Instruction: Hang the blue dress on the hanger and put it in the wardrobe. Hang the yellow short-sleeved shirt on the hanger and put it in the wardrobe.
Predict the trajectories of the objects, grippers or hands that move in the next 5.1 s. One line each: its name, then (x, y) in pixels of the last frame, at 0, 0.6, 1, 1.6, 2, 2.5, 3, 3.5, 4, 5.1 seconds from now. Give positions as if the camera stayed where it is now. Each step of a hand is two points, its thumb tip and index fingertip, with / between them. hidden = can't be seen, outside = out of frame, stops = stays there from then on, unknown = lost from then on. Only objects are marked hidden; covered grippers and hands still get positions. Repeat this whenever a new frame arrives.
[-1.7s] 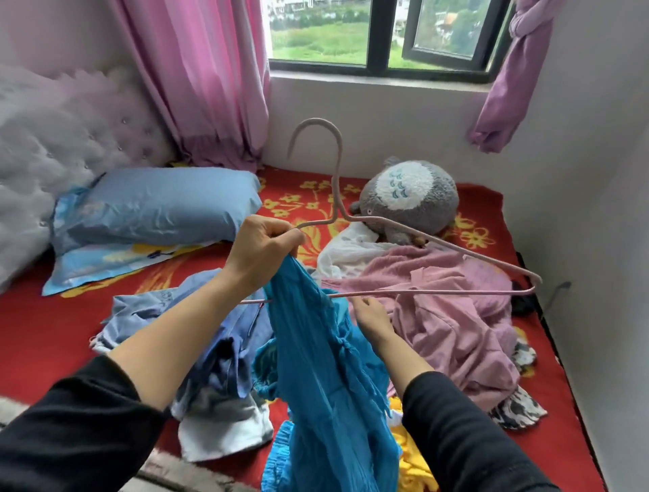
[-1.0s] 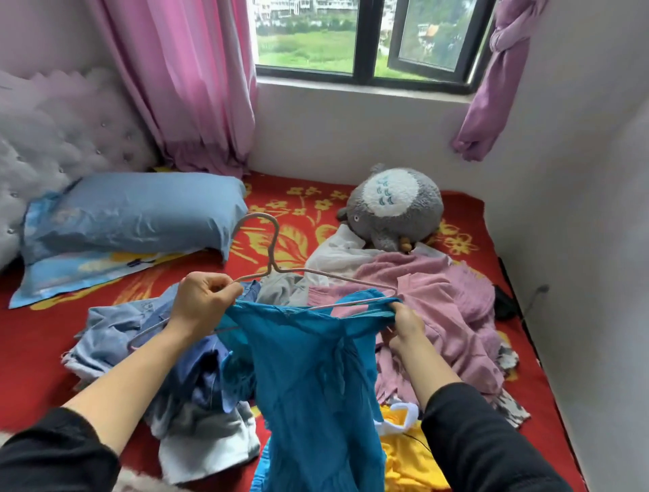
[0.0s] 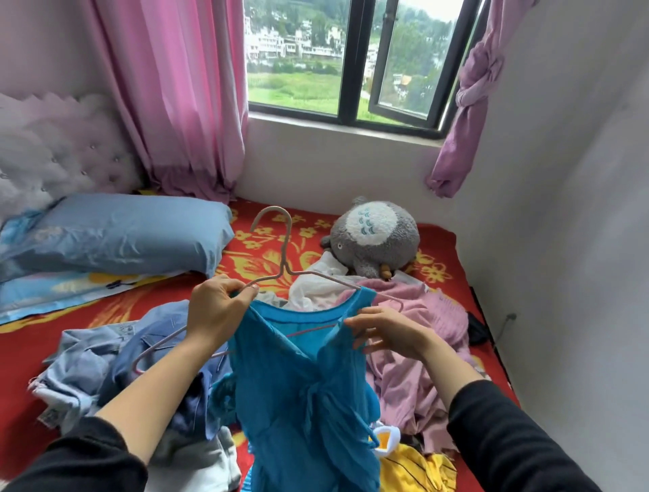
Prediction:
blue sleeveless dress: (307, 401) (241, 376) outside hidden hidden hidden hidden hidden hidden hidden
pink wire hanger: (282, 301) (182, 232) outside hidden hidden hidden hidden hidden hidden hidden
left hand: (258, 282)/(249, 298) (119, 203)/(114, 232) outside unknown
right hand: (343, 326)/(350, 327) (264, 213)/(290, 234) outside unknown

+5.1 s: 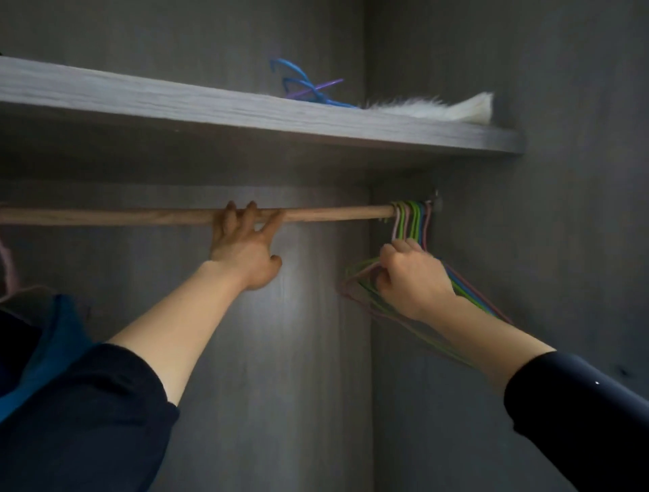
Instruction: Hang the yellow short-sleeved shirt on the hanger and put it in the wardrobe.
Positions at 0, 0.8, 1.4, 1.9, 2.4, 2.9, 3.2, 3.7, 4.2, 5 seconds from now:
pink wire hanger: (390, 279) (388, 294) (401, 348) outside hidden hidden hidden hidden hidden hidden
left hand: (278, 253)/(278, 204) (282, 254)/(278, 197) (291, 287)/(290, 230) outside unknown
right hand: (380, 273)/(386, 261) (387, 266)/(396, 265) (403, 320)/(402, 327) outside unknown

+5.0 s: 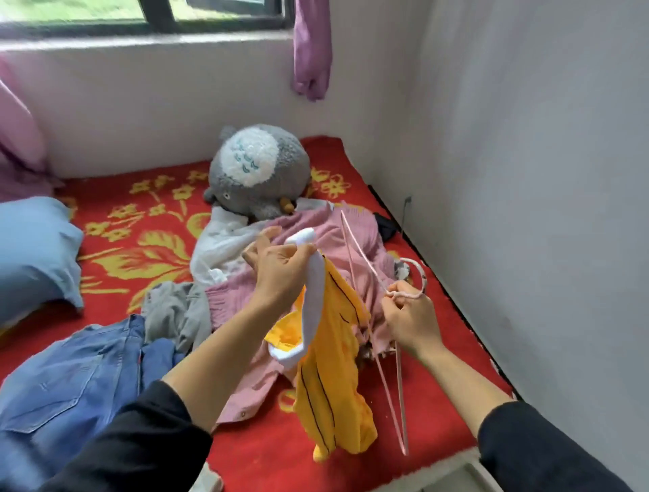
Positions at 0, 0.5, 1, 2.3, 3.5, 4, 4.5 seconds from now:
pink wire hanger: (380, 314) (356, 190) (344, 119) (292, 233) (204, 177) (139, 138) (37, 108)
yellow short-sleeved polo shirt: (324, 350) (249, 279) (194, 291) (280, 308) (269, 303) (236, 283) (185, 318)
left hand: (310, 244)/(312, 270) outside/(235, 48) (188, 146)/(229, 118) (96, 232)/(116, 213) (247, 269)/(242, 284) (170, 264)/(181, 256) outside
right hand: (388, 300)/(389, 308) (372, 158)/(360, 165) (405, 98)/(409, 128) (313, 190)/(338, 209) (161, 121)/(164, 136) (84, 64)/(103, 88) outside

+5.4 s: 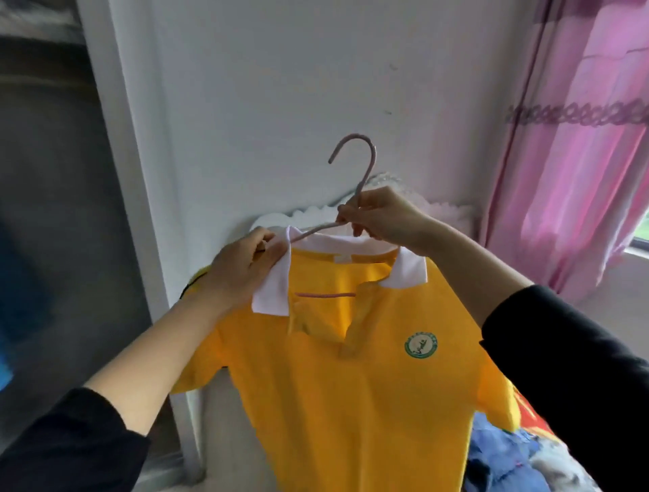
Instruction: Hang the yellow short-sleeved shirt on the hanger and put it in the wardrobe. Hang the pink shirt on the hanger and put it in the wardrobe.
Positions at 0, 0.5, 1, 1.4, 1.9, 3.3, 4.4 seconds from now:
pink wire hanger: (347, 254) (134, 225) (38, 194) outside outside outside outside
yellow short-sleeved polo shirt: (350, 375) (139, 326) (83, 281) (74, 239) outside outside outside
green wire hanger: hidden hidden (122, 140) (122, 140) (122, 140) (122, 140) (90, 123)
left hand: (288, 238)/(281, 244) (67, 206)/(64, 219) outside outside outside outside (23, 95)/(20, 67)
right hand: (339, 207)/(337, 222) (171, 227)/(167, 225) (58, 178)/(66, 191) (10, 163)/(17, 171) outside (24, 109)/(37, 109) (79, 93)/(81, 104)

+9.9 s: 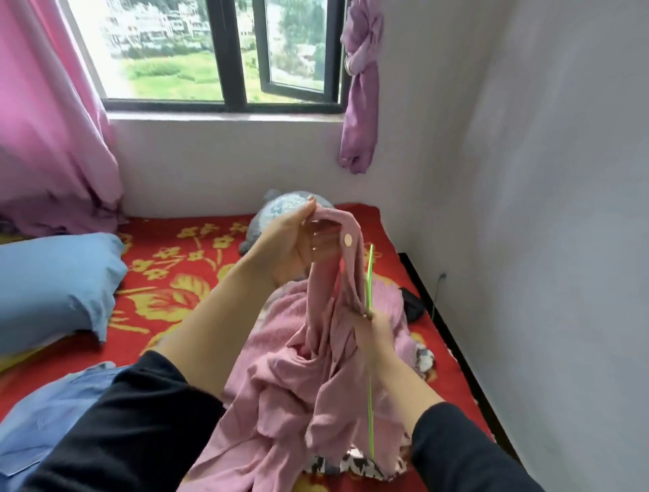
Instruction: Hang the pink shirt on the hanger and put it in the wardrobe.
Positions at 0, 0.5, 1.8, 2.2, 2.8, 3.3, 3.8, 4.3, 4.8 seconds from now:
green wire hanger: (370, 340) (434, 215) (501, 244) (482, 264) (424, 326) (370, 341) (358, 341) (338, 378) (326, 358)
pink button-up shirt: (309, 375) (341, 332) (341, 332) (340, 329) (320, 383) (323, 387) (333, 388) (331, 406) (330, 396)
left hand: (317, 202)/(335, 219) (292, 156)/(298, 170) (291, 220)/(286, 229) (249, 199)/(237, 222) (282, 250)/(275, 256) (317, 258)/(297, 275) (312, 300)/(306, 298) (301, 306)/(271, 304) (274, 313)/(239, 300)
right hand: (342, 311)/(342, 317) (408, 181)/(412, 200) (490, 222)/(522, 221) (452, 233)/(471, 237) (425, 291)/(417, 305) (363, 314)/(361, 328) (344, 319)/(355, 324) (317, 348)/(326, 354) (381, 323)/(379, 329)

